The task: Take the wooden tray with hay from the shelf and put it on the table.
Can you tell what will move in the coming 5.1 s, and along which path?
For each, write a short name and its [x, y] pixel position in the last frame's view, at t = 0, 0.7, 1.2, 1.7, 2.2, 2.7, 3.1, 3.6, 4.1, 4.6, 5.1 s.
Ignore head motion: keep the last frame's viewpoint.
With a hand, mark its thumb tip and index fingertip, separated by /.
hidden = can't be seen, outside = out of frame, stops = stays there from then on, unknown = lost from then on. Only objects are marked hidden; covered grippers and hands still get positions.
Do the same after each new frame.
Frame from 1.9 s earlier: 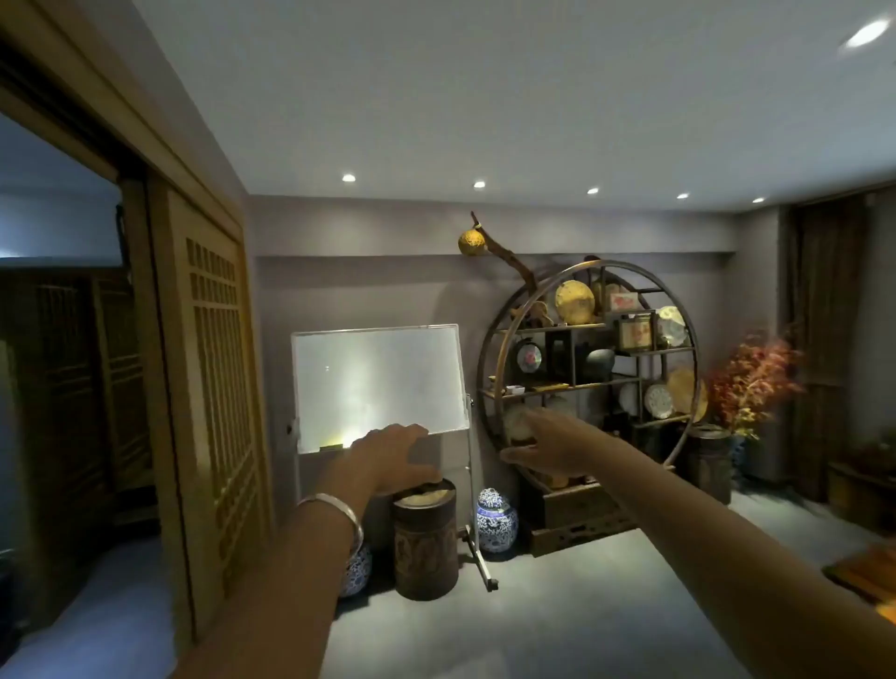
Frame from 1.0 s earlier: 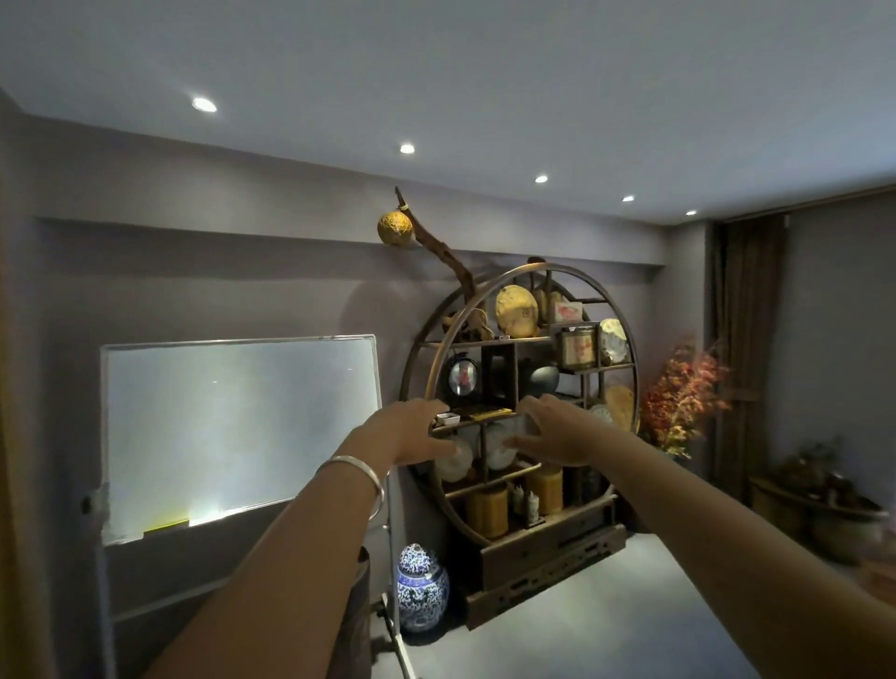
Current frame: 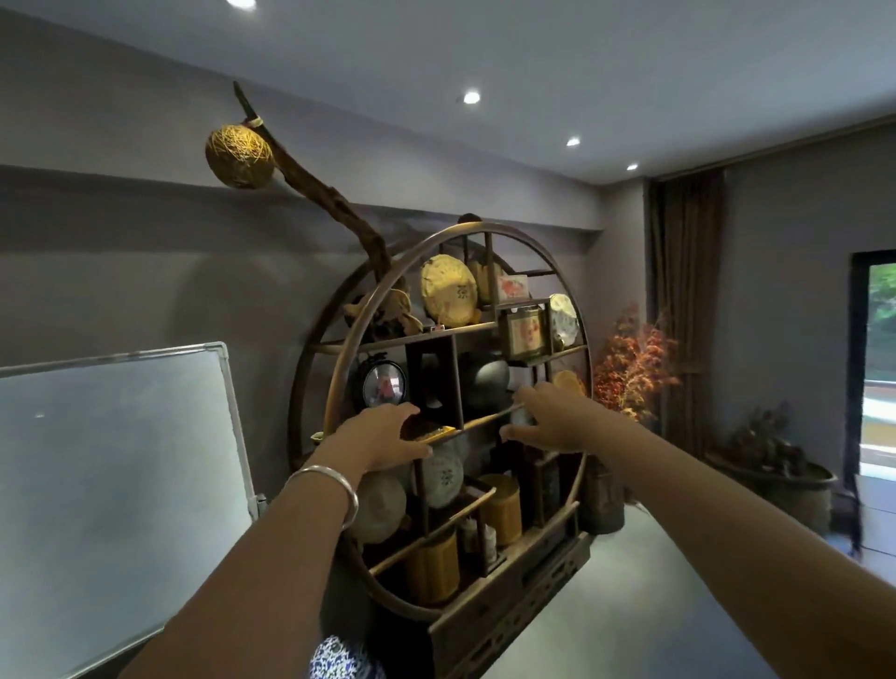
loose hay (dried leaves): hidden [416, 435] [416, 435] [416, 435] [416, 435] [416, 435] [416, 434] [425, 437] [424, 440] [424, 442] [429, 451]
left hand: [430, 449]/[418, 405] [454, 381]/[444, 360] [428, 392]/[421, 377] [420, 434]/[410, 425] [413, 450]/[409, 444] [412, 447]/[406, 442] [411, 451]/[408, 446] [418, 456]/[415, 454] [408, 444]/[407, 446] [404, 446]/[407, 450] [402, 454]/[410, 456]
right hand: [503, 429]/[512, 400] [498, 372]/[502, 356] [449, 384]/[451, 374] [451, 422]/[448, 414] [455, 437]/[452, 429] [453, 437]/[451, 429] [453, 435]/[452, 429] [460, 437]/[458, 428] [453, 424]/[451, 435] stops

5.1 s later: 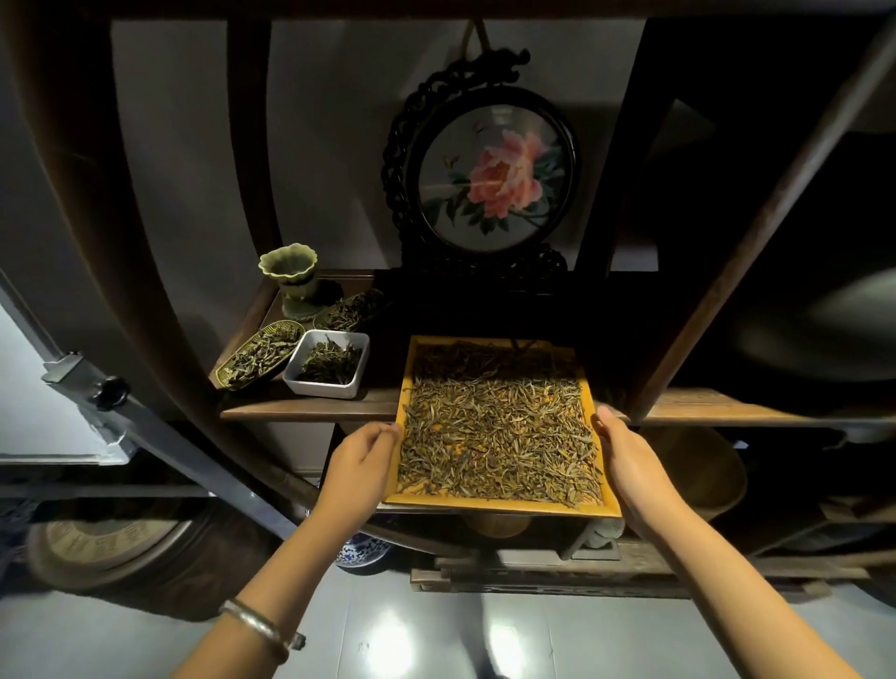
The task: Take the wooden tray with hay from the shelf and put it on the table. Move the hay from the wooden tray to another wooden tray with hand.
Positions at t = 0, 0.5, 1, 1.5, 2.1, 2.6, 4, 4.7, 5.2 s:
square wooden tray: [498, 423] [494, 424] [522, 512] outside hidden hidden hidden hidden hidden
loose hay (dried leaves): [498, 424] [494, 426] [521, 513] outside hidden hidden hidden hidden hidden
left hand: [392, 423]/[408, 438] [396, 414]/[394, 443] [405, 455]/[409, 487] outside unknown
right hand: [599, 408]/[565, 426] [590, 416]/[561, 428] [632, 591]/[604, 589] unknown

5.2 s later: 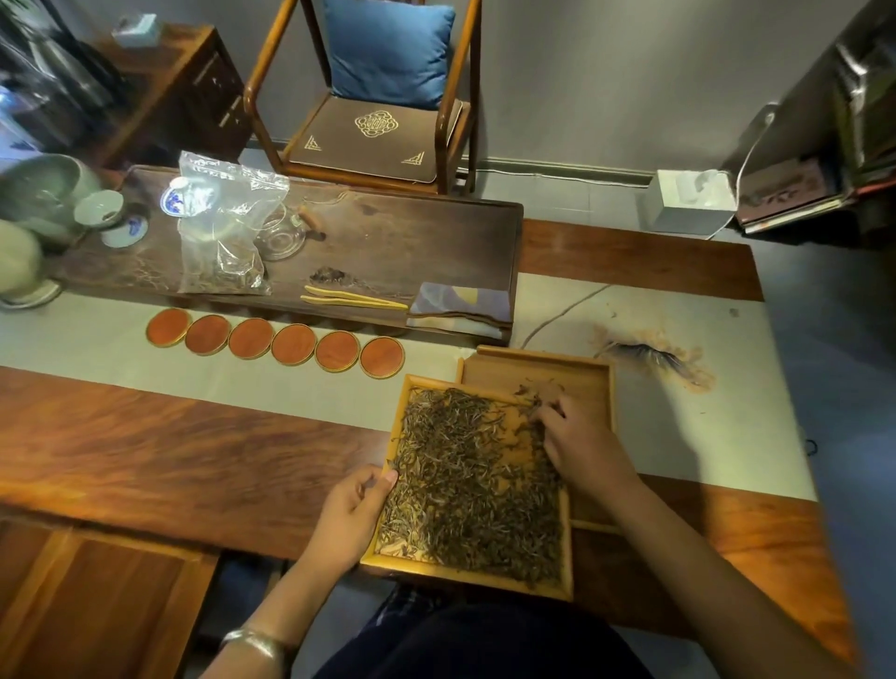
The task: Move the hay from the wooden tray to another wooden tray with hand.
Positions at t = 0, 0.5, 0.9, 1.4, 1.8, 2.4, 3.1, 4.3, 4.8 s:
left hand: [393, 474]/[398, 497] [396, 477]/[407, 496] [388, 475]/[393, 498] [385, 471]/[391, 493] [383, 463]/[378, 493] [382, 469]/[385, 497] [382, 469]/[397, 486] [393, 464]/[402, 489] [385, 465]/[400, 480]
right hand: [546, 433]/[536, 416] [438, 464]/[430, 422] [504, 445]/[493, 425] [522, 426]/[523, 410] [498, 522]/[494, 463] [530, 445]/[529, 413] [544, 436]/[544, 409] [446, 442]/[445, 414] [487, 447]/[485, 418]

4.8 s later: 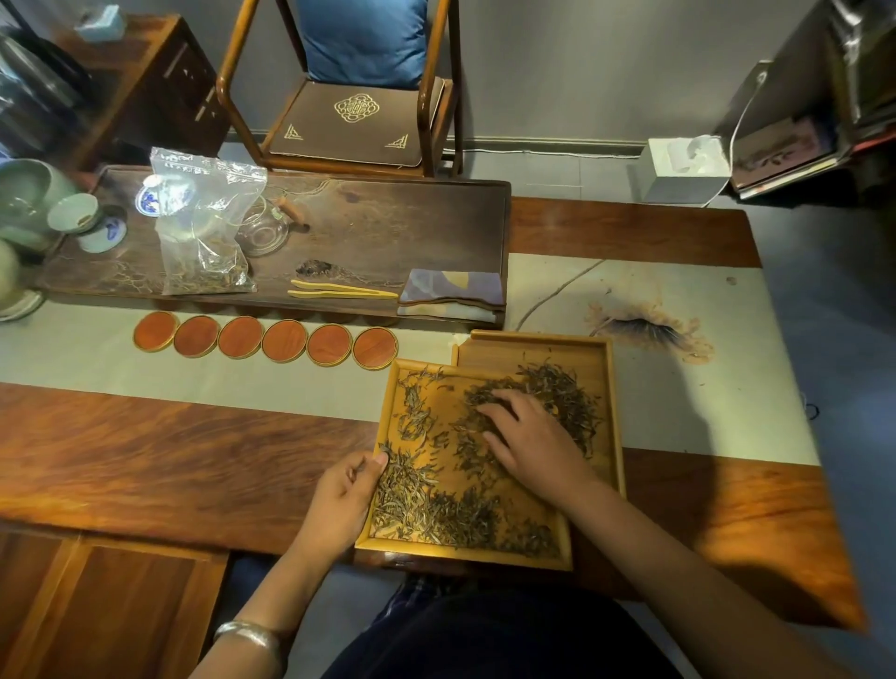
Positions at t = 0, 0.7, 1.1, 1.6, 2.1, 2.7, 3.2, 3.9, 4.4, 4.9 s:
loose hay (dried leaves): [483, 462] [493, 460] [493, 463] [503, 470] [513, 455] [508, 452] [506, 464] [513, 458] [506, 461] [529, 425]
left hand: [383, 458]/[399, 472] [390, 456]/[401, 473] [392, 462]/[404, 483] [394, 460]/[396, 489] [388, 465]/[398, 491] [380, 463]/[393, 481] [386, 461]/[381, 491] [392, 455]/[405, 474] stops
right hand: [485, 433]/[482, 404] [438, 436]/[436, 396] [445, 435]/[443, 396] [535, 410]/[527, 391] [534, 433]/[538, 401] [529, 409]/[541, 380] [542, 400]/[541, 380] [427, 520]/[421, 480] [492, 445]/[490, 429] [466, 466]/[461, 436]

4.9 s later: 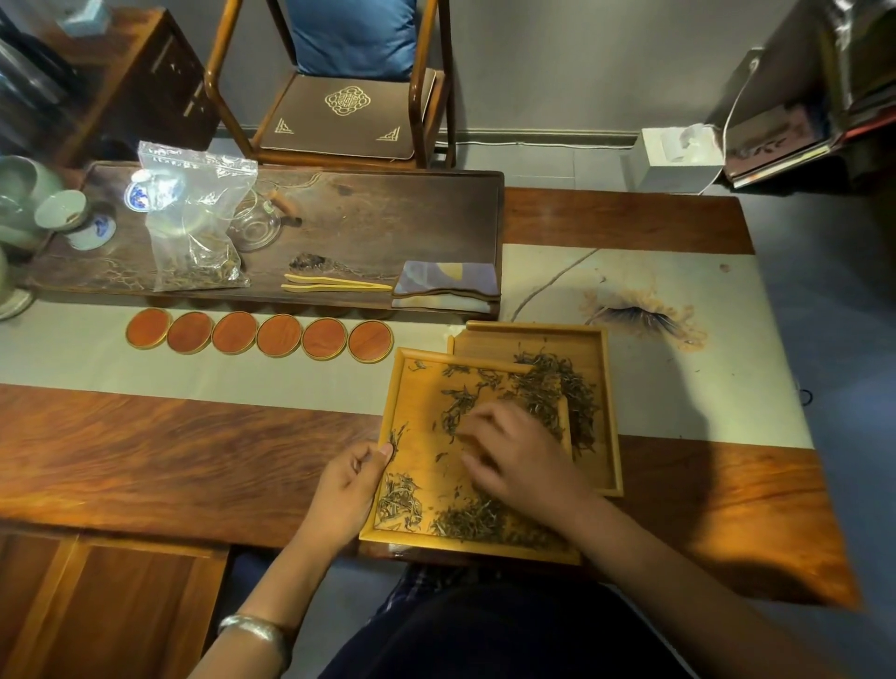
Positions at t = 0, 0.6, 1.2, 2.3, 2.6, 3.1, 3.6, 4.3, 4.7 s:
square wooden tray: [475, 454] [476, 448] [475, 456] [457, 464] [457, 459] [457, 461] [457, 462] [457, 471] [452, 470]
loose hay (dried leaves): [525, 413] [537, 409] [526, 412] [543, 392] [551, 388] [556, 389] [557, 396] [558, 396] [544, 393]
left hand: [388, 449]/[398, 470] [391, 443]/[398, 467] [391, 446]/[400, 469] [370, 460]/[382, 479] [368, 458]/[379, 476] [370, 457]/[381, 480] [369, 457]/[380, 482] [370, 465]/[381, 487] [362, 465]/[374, 490]
right hand: [462, 455]/[457, 425] [460, 443]/[452, 421] [536, 417]/[531, 407] [529, 405]/[522, 391] [505, 443]/[510, 410] [511, 429]/[503, 410] [480, 466]/[472, 447] [507, 430]/[501, 419] [526, 403]/[519, 397]

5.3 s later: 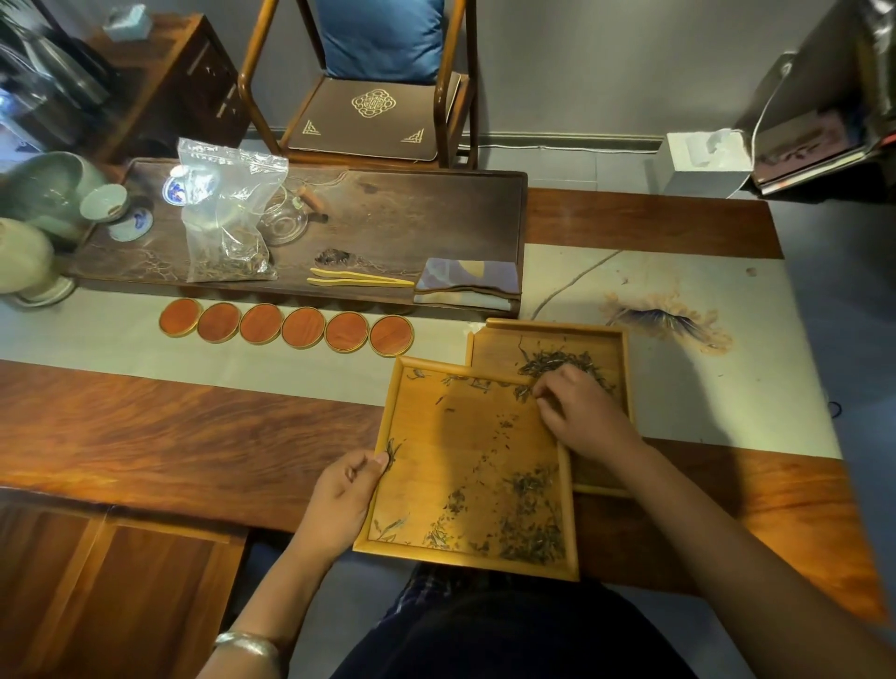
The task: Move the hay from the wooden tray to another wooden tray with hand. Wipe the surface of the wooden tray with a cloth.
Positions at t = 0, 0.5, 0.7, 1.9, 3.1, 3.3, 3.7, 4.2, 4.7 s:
square wooden tray: [472, 466] [453, 450] [451, 444] [472, 439] [481, 433] [482, 434] [490, 427] [511, 435] [515, 455]
folded purple-gray cloth: [466, 281] [466, 281] [466, 281] [466, 281] [451, 284] [455, 284] [482, 264] [447, 375] [466, 376]
left hand: [384, 454]/[395, 478] [363, 449]/[374, 472] [360, 443]/[371, 466] [383, 433]/[394, 455] [393, 436]/[411, 447] [394, 435]/[409, 451] [402, 425]/[417, 446] [416, 429]/[435, 447] [420, 447]/[429, 476]
right hand: [539, 397]/[534, 390] [578, 386]/[582, 365] [549, 409]/[548, 393] [529, 417]/[524, 408] [446, 307]/[461, 291] [449, 291]/[459, 282] [476, 250]/[474, 243] [428, 371]/[430, 356] [452, 372]/[453, 349]

